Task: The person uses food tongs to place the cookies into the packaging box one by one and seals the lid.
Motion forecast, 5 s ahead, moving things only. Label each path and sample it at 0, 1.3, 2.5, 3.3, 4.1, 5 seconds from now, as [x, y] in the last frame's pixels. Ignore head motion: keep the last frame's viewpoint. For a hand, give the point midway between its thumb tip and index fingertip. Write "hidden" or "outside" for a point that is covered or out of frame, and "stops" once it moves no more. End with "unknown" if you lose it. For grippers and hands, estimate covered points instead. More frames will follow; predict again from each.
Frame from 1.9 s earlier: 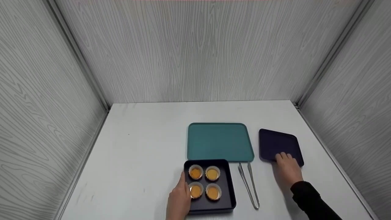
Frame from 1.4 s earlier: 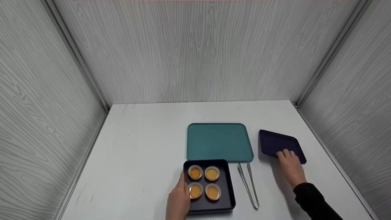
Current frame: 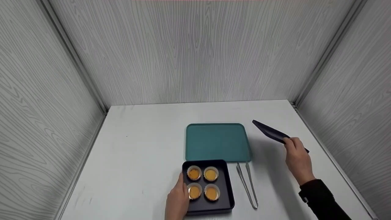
dark blue square box lid: [279, 136] [243, 129] [207, 151] [203, 154] [206, 157] [207, 165]
left hand: [181, 175] [176, 162] [180, 149] [179, 149] [180, 150] [184, 156]
right hand: [283, 140] [259, 136] [230, 153] stops

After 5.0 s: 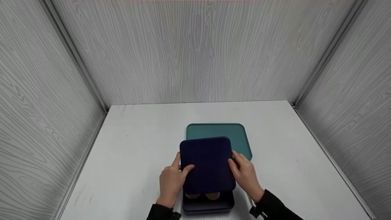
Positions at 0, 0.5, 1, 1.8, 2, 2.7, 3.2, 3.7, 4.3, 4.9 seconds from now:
dark blue square box lid: [207, 165] [207, 170] [206, 173] [207, 175] [207, 175] [206, 176] stops
left hand: [184, 156] [185, 160] [184, 162] [185, 163] [185, 163] [184, 173] [184, 178] [184, 175] stops
right hand: [228, 152] [225, 157] [224, 161] [223, 164] [222, 164] [222, 163] [222, 166] stops

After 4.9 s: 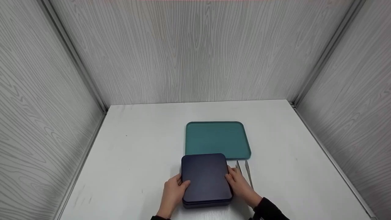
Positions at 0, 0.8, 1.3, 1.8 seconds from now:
left hand: [182, 174] [181, 172] [194, 166] [193, 167]
right hand: [224, 167] [225, 164] [212, 164] [209, 168]

